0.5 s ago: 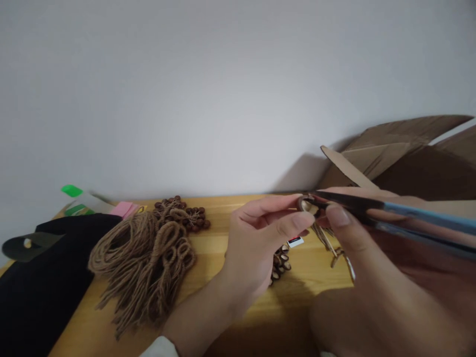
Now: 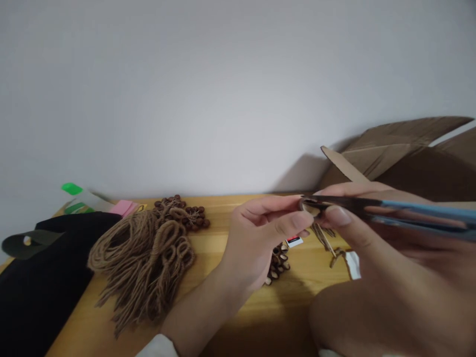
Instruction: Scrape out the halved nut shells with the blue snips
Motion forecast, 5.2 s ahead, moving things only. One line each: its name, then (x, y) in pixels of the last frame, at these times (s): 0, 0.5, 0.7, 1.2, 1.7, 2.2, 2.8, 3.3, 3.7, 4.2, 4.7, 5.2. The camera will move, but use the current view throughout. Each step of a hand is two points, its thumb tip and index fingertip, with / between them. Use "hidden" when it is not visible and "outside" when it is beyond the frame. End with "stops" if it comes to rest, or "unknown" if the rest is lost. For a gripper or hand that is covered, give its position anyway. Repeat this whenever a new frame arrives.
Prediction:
blue-handled snips: (383, 210) (385, 210) (384, 212) (390, 214) (391, 214) (393, 216) (394, 212) (388, 211) (385, 215) (396, 212) (383, 216) (384, 218)
left hand: (327, 215)/(301, 200) (323, 214)/(303, 197) (325, 218)/(302, 199) (325, 215)/(308, 201) (323, 213)/(306, 195) (320, 215)/(311, 198) (321, 215)/(306, 198) (320, 211)/(306, 196) (319, 215)/(299, 194) (316, 213)/(304, 193) (315, 212)/(303, 190) (316, 210)/(301, 190)
right hand: (323, 206)/(325, 203) (334, 208)/(338, 201) (339, 208)/(328, 201) (327, 208)/(329, 203) (352, 205)/(335, 201) (331, 210)/(330, 206) (327, 208)/(327, 201) (323, 203)/(324, 200) (329, 204)/(326, 199) (324, 201)/(329, 195) (323, 207)/(319, 193) (328, 209)/(322, 196)

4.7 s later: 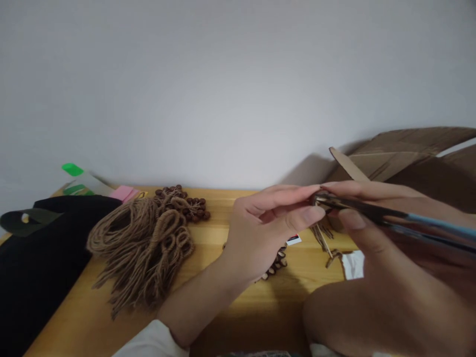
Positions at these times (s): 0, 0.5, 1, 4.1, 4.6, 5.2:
blue-handled snips: (405, 221) (406, 222) (406, 223) hidden (435, 224) (407, 221)
left hand: (330, 212)/(320, 189) (331, 209)/(318, 188) (332, 211)/(318, 190) (322, 199)/(324, 185) (326, 210)/(316, 188) (329, 215)/(315, 192)

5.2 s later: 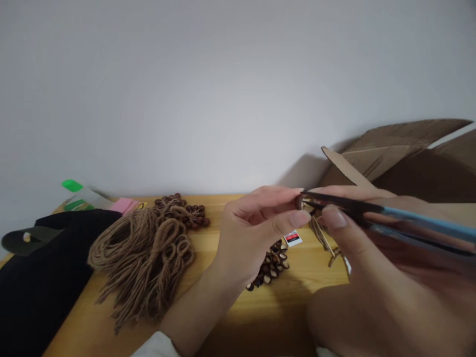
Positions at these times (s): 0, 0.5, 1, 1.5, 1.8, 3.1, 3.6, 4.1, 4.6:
blue-handled snips: (383, 218) (382, 220) (373, 217) (383, 219) (379, 220) (380, 215) (388, 219) (388, 224) (391, 223)
left hand: (314, 217)/(299, 196) (312, 212)/(299, 194) (309, 206)/(298, 190) (315, 208)/(304, 191) (316, 210)/(306, 192) (310, 207)/(305, 188) (311, 206)/(305, 190) (309, 205)/(314, 191) (302, 208)/(305, 190)
right hand: (323, 203)/(332, 207) (321, 209)/(330, 217) (315, 208)/(318, 198) (323, 208)/(328, 197) (320, 212)/(325, 196) (317, 208)/(325, 214) (338, 219)/(345, 210) (329, 213)/(336, 214) (323, 205)/(326, 208)

